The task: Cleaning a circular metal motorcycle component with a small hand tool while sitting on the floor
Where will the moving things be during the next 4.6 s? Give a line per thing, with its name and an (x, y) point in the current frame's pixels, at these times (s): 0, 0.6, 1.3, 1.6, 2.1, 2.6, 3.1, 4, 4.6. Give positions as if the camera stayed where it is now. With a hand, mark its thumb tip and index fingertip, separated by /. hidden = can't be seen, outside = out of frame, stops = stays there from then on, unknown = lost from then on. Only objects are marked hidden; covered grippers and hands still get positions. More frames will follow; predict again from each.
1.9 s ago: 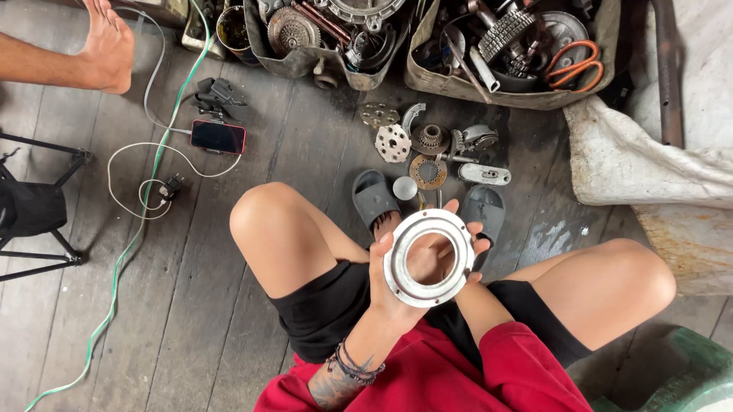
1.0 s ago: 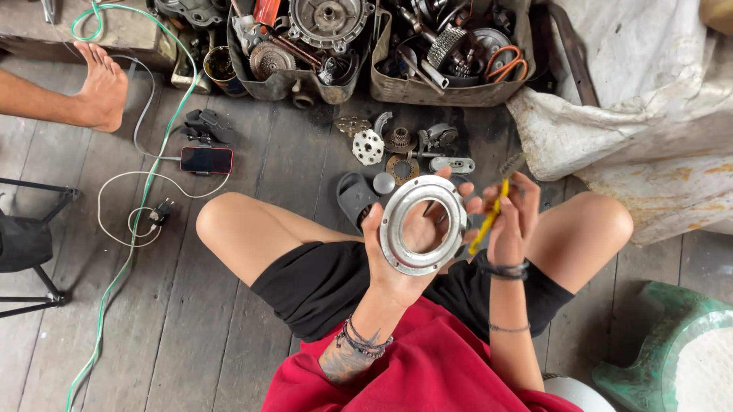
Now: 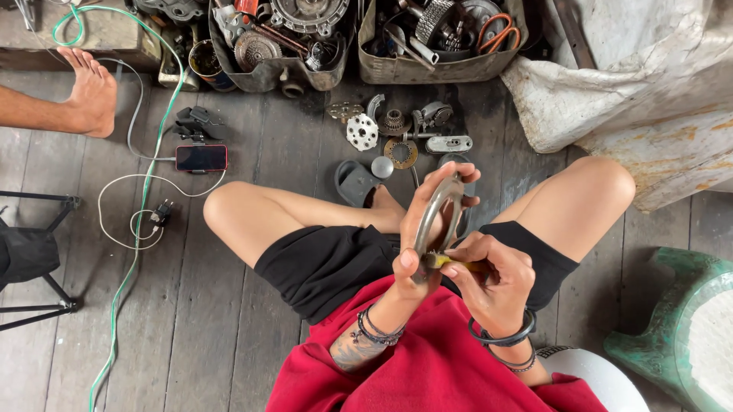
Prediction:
circular metal ring plate: (438, 227) (445, 216) (455, 221) (458, 222) (470, 221) (473, 224) (466, 230) (589, 254) outside
small yellow-handled brush: (458, 264) (459, 271) (461, 285) (463, 287) (477, 277) (484, 272) (479, 283) (561, 315) outside
left hand: (407, 255)/(449, 170) (425, 238)/(460, 163) (439, 238)/(477, 173) (444, 237)/(483, 174) (455, 243)/(489, 178) (458, 247)/(497, 183) (454, 258)/(492, 190) (585, 275)/(629, 227) outside
right hand: (441, 264)/(459, 268) (452, 260)/(450, 256) (457, 263)/(453, 265) (459, 262)/(455, 270) (476, 248)/(471, 262) (485, 243)/(481, 258) (480, 253)/(473, 265) (579, 286)/(563, 300) (685, 410)/(651, 406)

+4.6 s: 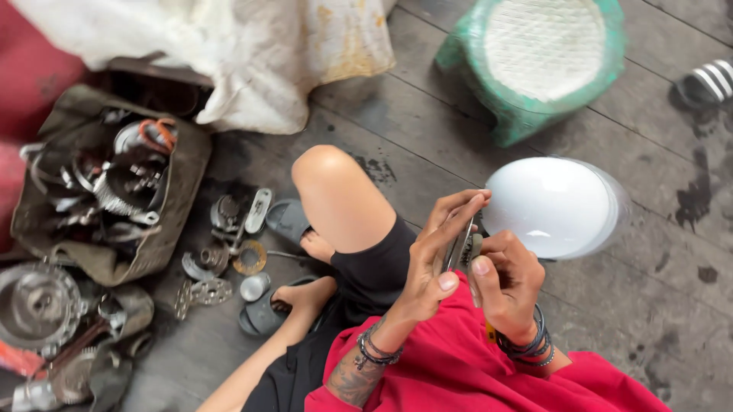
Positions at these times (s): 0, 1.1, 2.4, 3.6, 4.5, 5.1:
circular metal ring plate: (459, 246) (524, 187) (487, 204) (472, 205) (446, 221) (480, 195)
small yellow-handled brush: (482, 284) (500, 250) (473, 260) (480, 247) (504, 224) (501, 228)
left hand: (448, 276)/(481, 200) (509, 204)/(541, 153) (476, 203)/(502, 162) (451, 260)/(468, 181) (442, 213)/(434, 171) (447, 227)/(479, 145)
right hand: (477, 260)/(473, 268) (499, 238)/(492, 243) (460, 257)/(458, 253) (468, 251)/(462, 243) (476, 243)/(475, 227) (470, 249)/(468, 237)

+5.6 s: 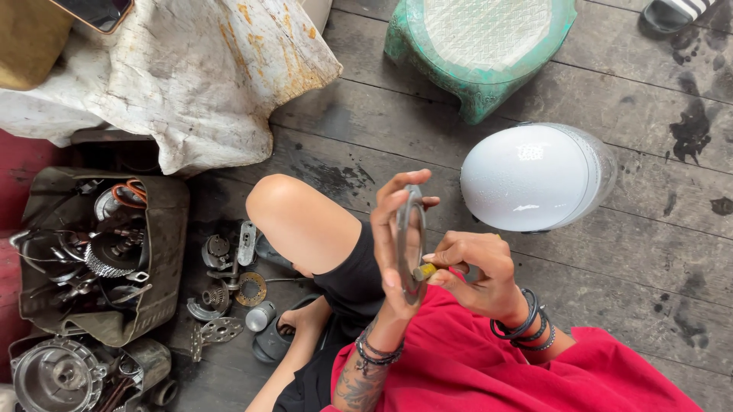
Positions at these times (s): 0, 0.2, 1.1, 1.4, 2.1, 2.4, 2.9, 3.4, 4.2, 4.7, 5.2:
circular metal ring plate: (411, 244) (410, 244) (394, 251) (411, 256) (420, 271) (415, 268) (421, 270) (411, 253) (382, 257) (388, 255) (376, 251)
small yellow-handled brush: (442, 268) (444, 272) (457, 234) (443, 245) (453, 274) (450, 271) (448, 271) (442, 261) (423, 300) (423, 295) (409, 289)
left hand: (390, 280)/(407, 190) (393, 287)/(402, 196) (366, 314)/(378, 209) (408, 326)/(421, 213) (411, 330)/(427, 233) (414, 337)/(426, 228) (425, 334)/(430, 217) (410, 321)/(413, 203) (365, 279)/(383, 198) (375, 287)/(385, 194) (357, 279)/(368, 192)
right hand: (427, 274)/(429, 265) (426, 274)/(431, 267) (432, 235)/(445, 238) (435, 241)/(439, 243) (439, 242)/(451, 253) (437, 239)/(444, 245) (443, 242)/(447, 249) (427, 256)/(432, 248) (400, 288)/(409, 287) (402, 278)/(408, 280) (387, 291)/(397, 286)

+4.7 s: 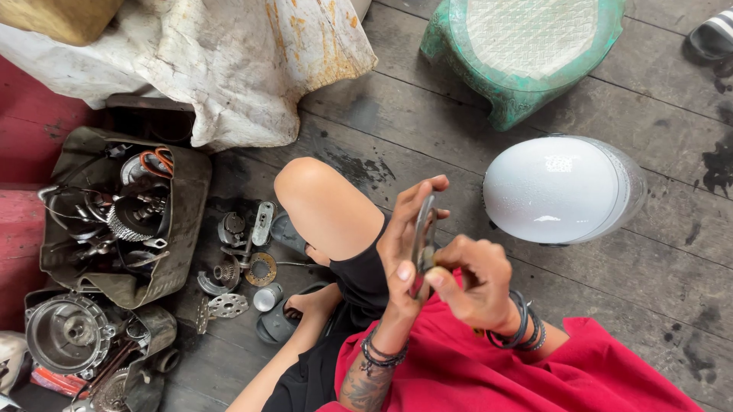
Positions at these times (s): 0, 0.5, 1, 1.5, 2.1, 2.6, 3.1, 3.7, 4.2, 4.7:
circular metal ring plate: (423, 244) (410, 238) (403, 241) (401, 245) (387, 243) (410, 239) (387, 252) (389, 252) (381, 257) (364, 260)
small yellow-handled brush: (450, 288) (436, 282) (432, 285) (439, 275) (432, 272) (448, 270) (436, 266) (443, 258) (437, 272) (434, 267)
left hand: (410, 273)/(425, 184) (391, 264)/(407, 180) (388, 262)/(402, 181) (386, 274)/(396, 186) (379, 284)/(382, 187) (415, 289)/(406, 191) (383, 302)/(377, 195) (364, 290)/(378, 197) (357, 302)/(368, 207) (332, 304)/(348, 212)
right hand: (432, 269)/(436, 272) (415, 281)/(423, 277) (413, 285)/(420, 282) (415, 279)/(420, 275) (412, 276)/(423, 274) (421, 278)/(429, 272) (417, 272)/(425, 268) (420, 262)/(432, 258) (410, 273)/(426, 268) (409, 269)/(428, 268)

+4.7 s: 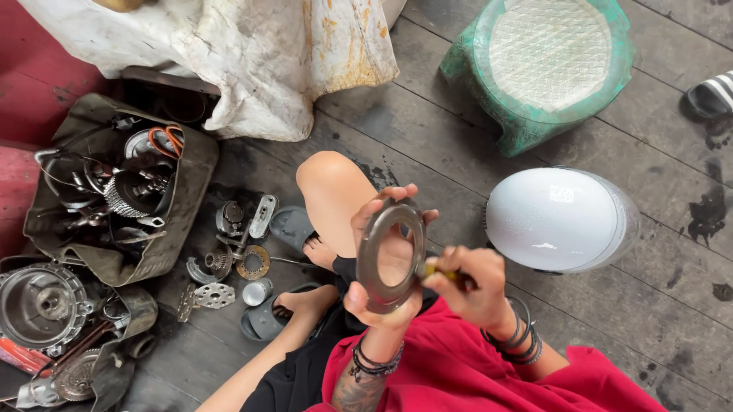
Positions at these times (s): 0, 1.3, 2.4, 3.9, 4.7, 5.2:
circular metal ring plate: (392, 255) (227, 388) outside outside outside outside
small yellow-handled brush: (449, 274) (312, 322) (319, 376) (269, 375) (285, 409) (291, 394)
left hand: (356, 294)/(380, 206) outside/(191, 352) outside outside/(185, 383) outside/(168, 394) outside/(180, 380)
right hand: (425, 272)/(441, 274) (297, 347)/(325, 331) (290, 388)/(312, 376) outside/(267, 397) outside/(289, 408) (274, 410)/(299, 387)

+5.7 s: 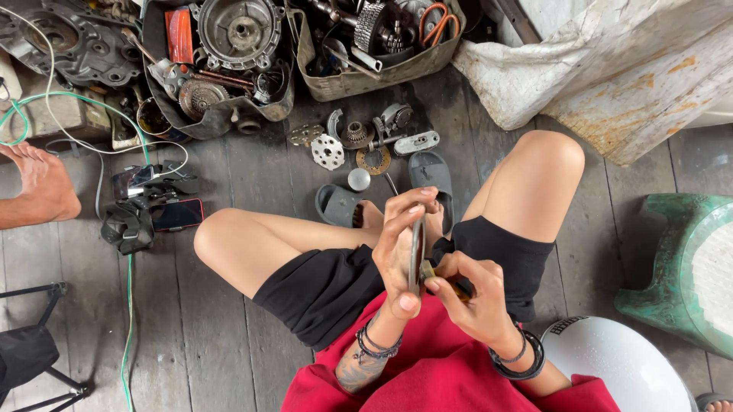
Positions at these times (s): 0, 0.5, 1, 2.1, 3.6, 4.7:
circular metal ring plate: (417, 255) (400, 259) (405, 250) (431, 265) (456, 277) (451, 277)
small yellow-handled brush: (448, 283) (452, 272) (478, 264) (456, 273) (486, 257) (471, 286)
left hand: (408, 297)/(423, 211) (371, 315)/(378, 208) (388, 296)/(402, 186) (416, 318)/(428, 212) (435, 331)/(464, 235) (422, 331)/(458, 234)
right hand: (429, 275)/(446, 287) (431, 262)/(443, 265) (438, 252)/(450, 256) (440, 255)/(458, 268) (483, 263)/(489, 252) (460, 282)/(482, 280)

